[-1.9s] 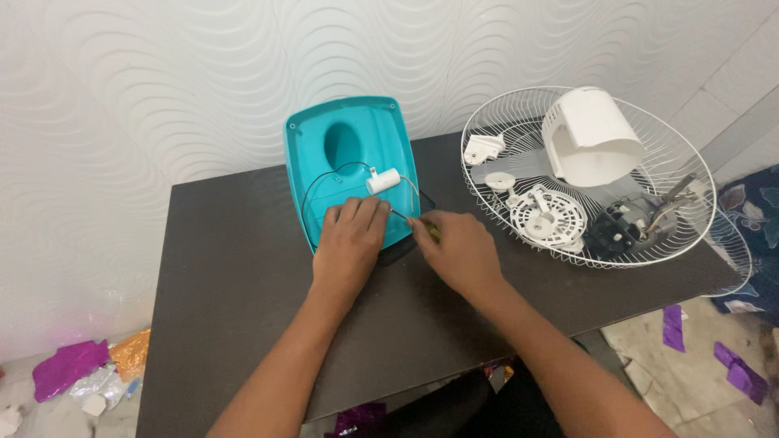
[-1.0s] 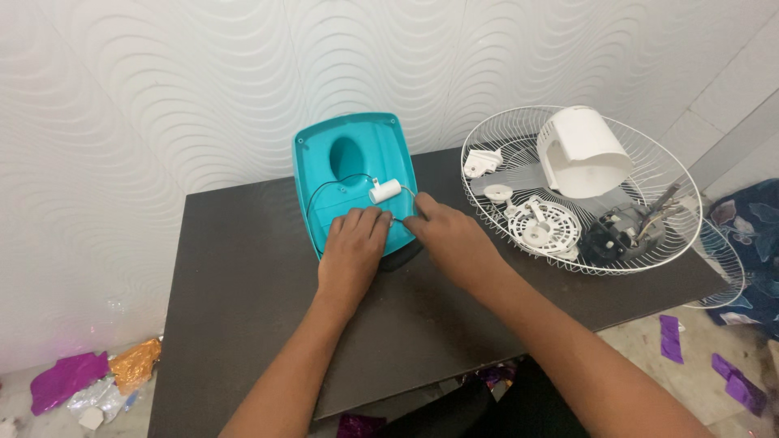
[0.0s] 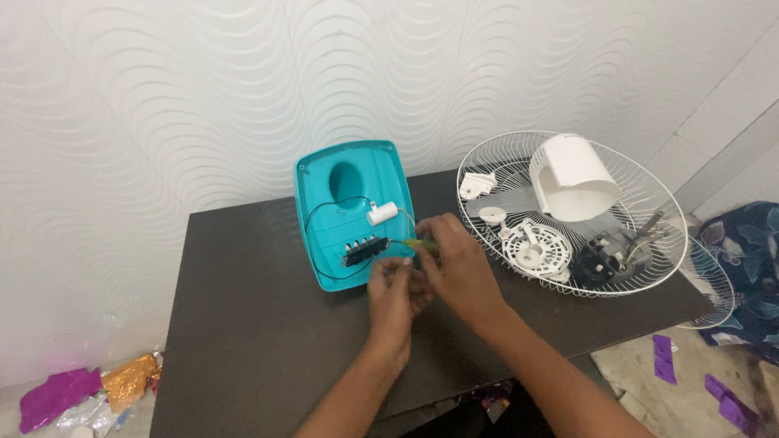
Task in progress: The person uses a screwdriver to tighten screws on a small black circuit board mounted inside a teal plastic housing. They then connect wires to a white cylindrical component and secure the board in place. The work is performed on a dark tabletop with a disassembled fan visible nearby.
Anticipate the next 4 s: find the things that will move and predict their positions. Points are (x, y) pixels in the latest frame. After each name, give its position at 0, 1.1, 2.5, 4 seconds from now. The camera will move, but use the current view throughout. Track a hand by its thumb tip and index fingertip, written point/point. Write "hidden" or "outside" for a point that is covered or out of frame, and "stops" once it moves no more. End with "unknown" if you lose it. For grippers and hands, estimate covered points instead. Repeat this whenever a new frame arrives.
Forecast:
yellow screwdriver: (417, 245) (426, 246) (426, 250) (380, 264)
left hand: (407, 262)/(409, 260) (414, 241)/(424, 244) (417, 246)/(426, 250) (361, 260)/(368, 242)
right hand: (418, 251)/(422, 234) (434, 264)/(436, 239) (440, 262)/(441, 247) (390, 250)/(396, 242)

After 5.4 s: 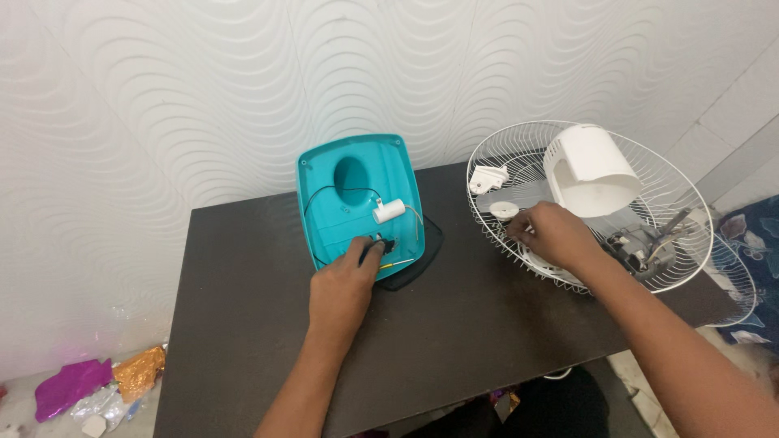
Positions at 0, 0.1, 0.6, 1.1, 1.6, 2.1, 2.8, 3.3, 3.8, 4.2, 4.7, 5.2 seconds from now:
yellow screwdriver: (387, 266) (387, 267) (387, 266) (387, 266) (385, 265) (370, 244) (418, 210) (420, 214) (419, 220) (420, 221) (396, 207) hidden
left hand: (368, 263)/(375, 244) (367, 262)/(374, 244) (367, 262)/(374, 244) (365, 262)/(374, 244) (370, 262)/(372, 246) (378, 256)/(353, 207) (386, 233)/(380, 193) (388, 225)/(374, 196) (389, 228)/(380, 196) (392, 229)/(382, 201) stops
right hand: (514, 237)/(512, 235) (515, 238)/(514, 236) (514, 242)/(513, 241) (487, 205)/(481, 197) (416, 217)/(407, 197) (386, 262)/(382, 240) (415, 220)/(419, 208) (420, 225)/(426, 213) (422, 225)/(426, 219) (424, 225)/(426, 220) (401, 209)/(423, 217) (408, 223)/(398, 204)

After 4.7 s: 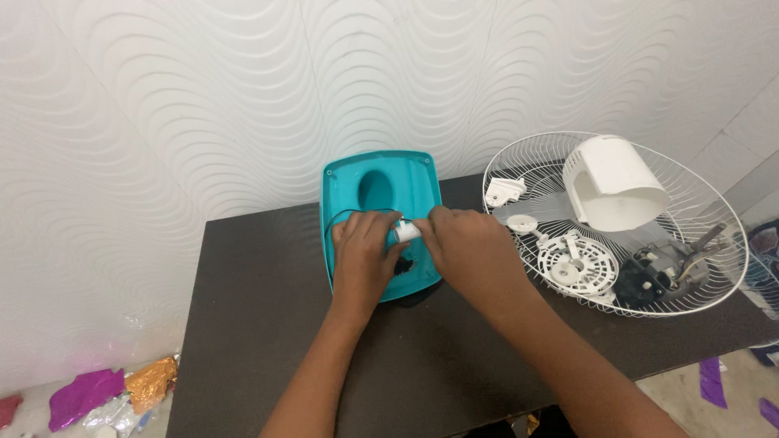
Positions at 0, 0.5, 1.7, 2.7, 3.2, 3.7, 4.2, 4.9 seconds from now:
yellow screwdriver: (413, 223) hidden (413, 226) (408, 228) (411, 229) (420, 238) (423, 236) (434, 238)
right hand: (417, 224)/(440, 233) (425, 239)/(414, 220) (415, 226)/(419, 220) (410, 237)/(424, 235) (414, 240)/(427, 234) (402, 238)/(411, 221) (421, 246)/(433, 232) (435, 244)/(440, 239)

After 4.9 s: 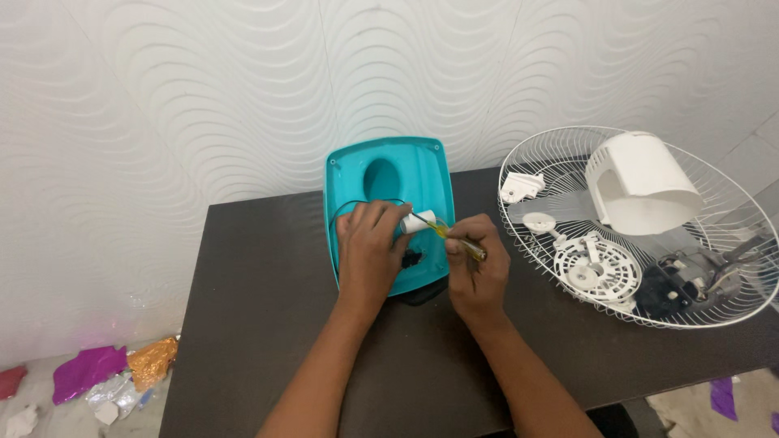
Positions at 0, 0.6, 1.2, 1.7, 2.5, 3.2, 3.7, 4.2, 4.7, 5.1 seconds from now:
yellow screwdriver: (447, 234) (449, 233) (440, 228) (438, 227) (458, 214) (452, 243) (453, 241) (498, 237) (546, 234) hidden
right hand: (448, 240)/(453, 236) (443, 234)/(455, 230) (436, 243)/(452, 228) (436, 246)/(452, 230) (481, 221)/(502, 200) (422, 231)/(426, 210) (421, 229)/(423, 218) (428, 228)/(430, 218) (508, 222)/(514, 217) (557, 241)/(555, 232)

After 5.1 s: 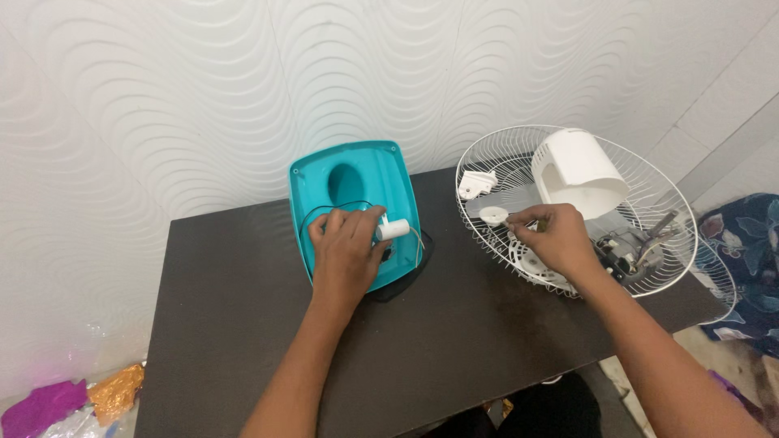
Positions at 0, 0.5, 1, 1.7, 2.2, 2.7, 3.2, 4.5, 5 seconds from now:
yellow screwdriver: hidden hidden hidden (433, 275) (459, 246) (462, 250) (459, 251) (396, 250) hidden
white cylindrical capacitor: (393, 229) (392, 231) (394, 233) (352, 202) stops
black push-button switch board: (386, 254) (386, 254) (386, 254) (386, 254) (386, 254) (386, 254) (386, 254) (368, 261) (366, 258)
left hand: (389, 244)/(383, 212) (388, 246)/(382, 214) (390, 247)/(384, 213) (352, 214)/(337, 204) (282, 207)/(262, 187) (239, 237)/(261, 217) (220, 269)/(256, 232) (329, 229)/(308, 210) (332, 235)/(341, 228)
right hand: (512, 230)/(510, 223) (505, 242)/(502, 239) (504, 237)/(501, 233) (416, 262)/(411, 254) (448, 245)/(451, 214) (473, 227)/(463, 205) (465, 229)/(448, 214) (375, 276)/(369, 252) (373, 270)/(368, 250)

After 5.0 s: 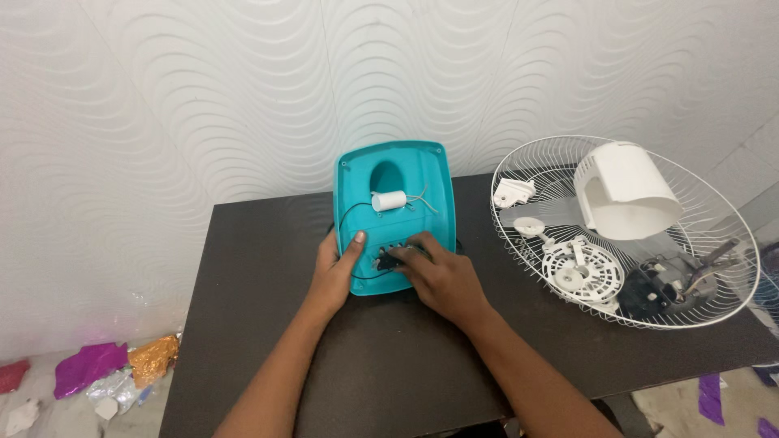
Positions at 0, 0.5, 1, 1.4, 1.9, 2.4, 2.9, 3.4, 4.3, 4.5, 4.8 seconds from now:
left hand: (359, 232)/(368, 225) (361, 233)/(367, 225) (361, 237)/(364, 228) (364, 233)/(363, 222) (383, 250)/(368, 218) (375, 265)/(352, 212) (378, 267)/(350, 208) (379, 278)/(359, 208) (373, 271)/(372, 253) (372, 273)/(365, 259) (377, 280)/(372, 254)
right hand: (396, 271)/(393, 251) (396, 272)/(395, 253) (401, 268)/(404, 246) (397, 272)/(395, 251) (398, 268)/(398, 248) (415, 268)/(423, 237) (416, 266)/(422, 246) (412, 264)/(409, 248) stops

